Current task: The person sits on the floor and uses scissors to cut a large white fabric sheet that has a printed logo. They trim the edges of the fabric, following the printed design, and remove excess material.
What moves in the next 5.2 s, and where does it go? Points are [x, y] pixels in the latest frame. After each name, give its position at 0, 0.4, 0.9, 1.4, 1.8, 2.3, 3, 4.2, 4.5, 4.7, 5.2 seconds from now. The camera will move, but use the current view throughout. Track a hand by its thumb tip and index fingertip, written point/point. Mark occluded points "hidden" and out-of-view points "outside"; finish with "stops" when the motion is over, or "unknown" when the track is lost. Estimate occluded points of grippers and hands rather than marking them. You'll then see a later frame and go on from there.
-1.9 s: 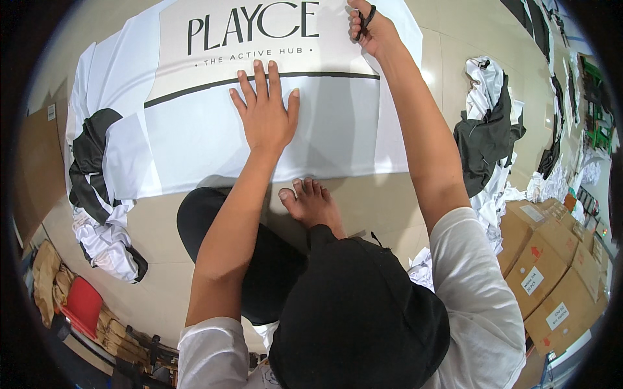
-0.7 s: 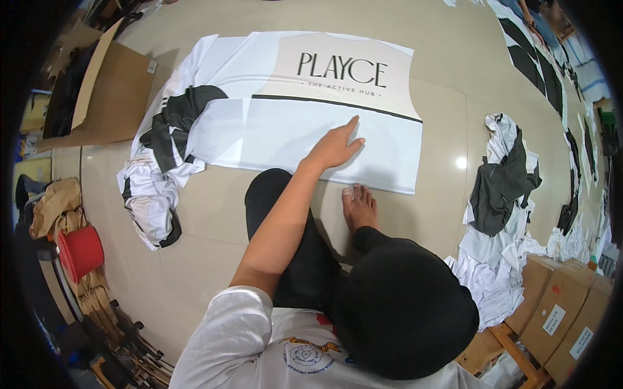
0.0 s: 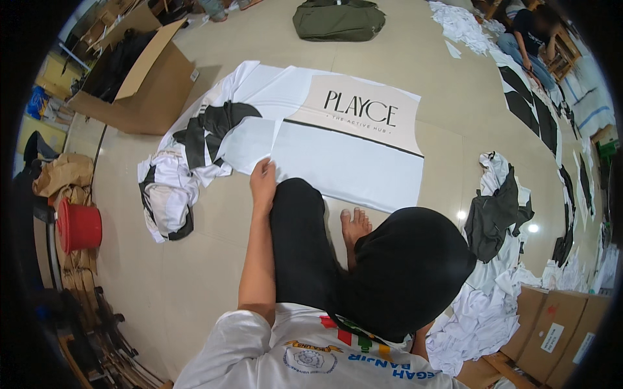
black scissors: hidden hidden hidden [422, 273] [422, 273] [422, 273] [422, 273] [422, 273] [422, 273] [422, 273] [418, 287]
large white fabric sheet with printed logo: [297, 128] [298, 128] [305, 127] [319, 130] [350, 129] [350, 134] [351, 121] [354, 118] stops
left hand: [275, 163]/[271, 157] [263, 180]/[259, 175] [284, 128]/[283, 114] [309, 105]/[310, 89] [344, 90]/[342, 75] [345, 76]/[344, 62] [336, 111]/[332, 109] [353, 124]/[355, 107] [356, 131]/[357, 113] [357, 131]/[357, 112] unknown
right hand: [419, 307]/[420, 309] [409, 311]/[415, 315] [421, 161]/[434, 165] [432, 147]/[439, 154] [464, 121]/[471, 118] [451, 106]/[461, 100] [378, 119]/[381, 114] [353, 158]/[363, 139] [349, 164]/[362, 144] [349, 164]/[362, 144] [348, 169]/[362, 149]

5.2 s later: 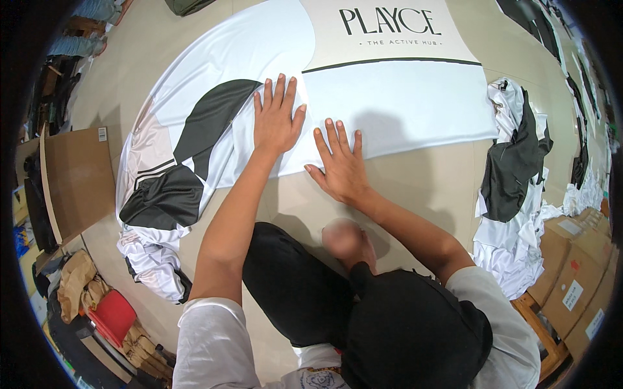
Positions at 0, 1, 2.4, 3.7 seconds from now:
black scissors: [434, 269] [431, 274] [362, 215] [329, 194]
right hand: [311, 167]/[320, 133] [422, 296]/[431, 290] [359, 225]/[363, 236] [325, 207]/[332, 221]

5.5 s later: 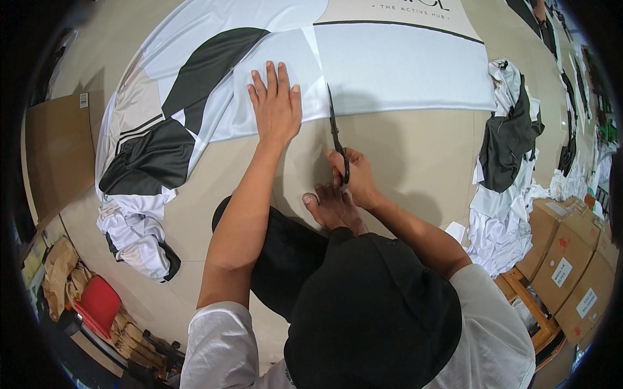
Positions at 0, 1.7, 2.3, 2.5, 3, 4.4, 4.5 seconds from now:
black scissors: [335, 134] [333, 119] [332, 120] [332, 121] [331, 110] [330, 98] [329, 95]
right hand: [329, 152]/[335, 167] [325, 138]/[333, 152] [324, 138]/[332, 151] [324, 140]/[332, 153] [325, 131]/[332, 144] [323, 116]/[330, 128] [322, 113]/[330, 125]

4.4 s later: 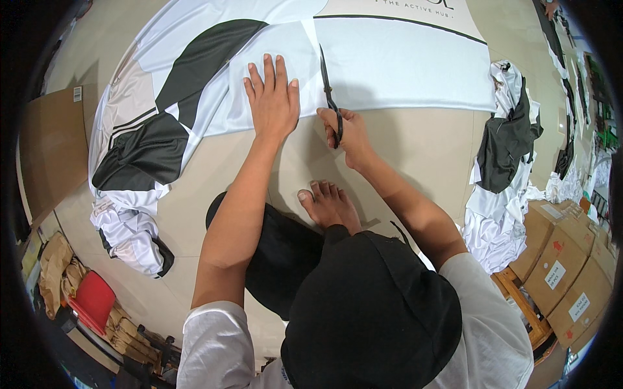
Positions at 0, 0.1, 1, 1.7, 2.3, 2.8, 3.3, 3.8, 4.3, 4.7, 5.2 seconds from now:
black scissors: [328, 93] [328, 90] [326, 84] [324, 78] [323, 66] [323, 63] [323, 57] [322, 55] stops
right hand: [321, 112]/[328, 124] [320, 108]/[327, 120] [318, 103]/[327, 116] [315, 98]/[326, 109] [313, 82]/[323, 95] [314, 79]/[323, 92] [313, 75]/[322, 87] [313, 72]/[322, 85] stops

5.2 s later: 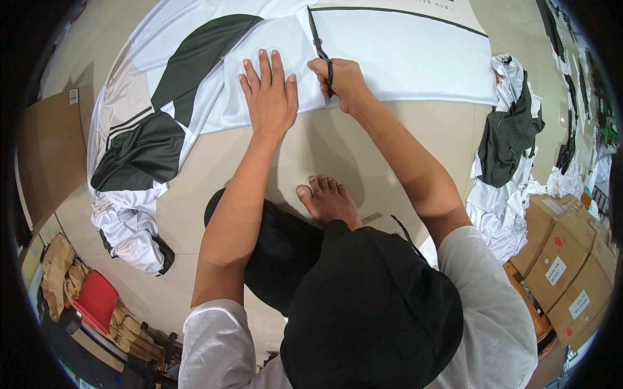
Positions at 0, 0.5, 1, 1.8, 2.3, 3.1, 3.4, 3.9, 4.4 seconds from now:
black scissors: [318, 45] [421, 61] [458, 44] [433, 81] [397, 111] [350, 125] [349, 122] stops
large white fabric sheet with printed logo: [294, 34] [291, 37] [284, 51] [314, 89] [317, 86] [315, 75] stops
left hand: [292, 78]/[274, 52] [251, 68]/[222, 50] [275, 123]/[235, 107] [257, 117]/[211, 92] [334, 130]/[324, 112] [322, 126]/[323, 115] stops
right hand: [309, 63]/[320, 74] [402, 72]/[417, 82] [443, 54]/[466, 53] [415, 94]/[443, 88] [383, 133]/[392, 141] [341, 142]/[345, 157] [339, 138]/[342, 153] stops

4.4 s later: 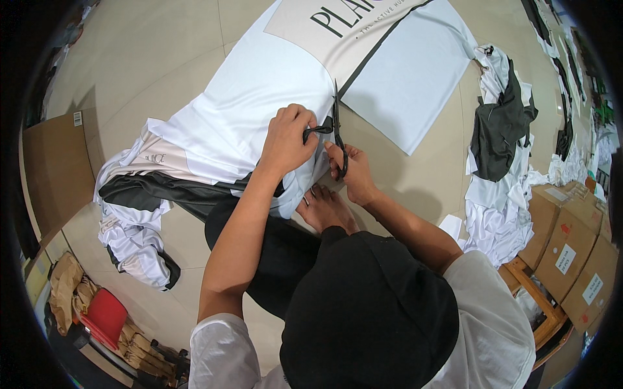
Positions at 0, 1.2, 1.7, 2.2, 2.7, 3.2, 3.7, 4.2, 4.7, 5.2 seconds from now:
black scissors: [337, 126] [340, 128] [343, 123] [342, 111] [342, 110] [345, 112] [348, 112] [351, 111] [346, 95] [346, 95]
right hand: [327, 144]/[334, 158] [331, 148]/[339, 157] [338, 144]/[344, 155] [339, 130]/[346, 144] [340, 132]/[346, 141] [344, 134]/[351, 142] [347, 135]/[354, 141] [352, 134]/[360, 139] [350, 117]/[358, 125] [350, 116]/[360, 123]

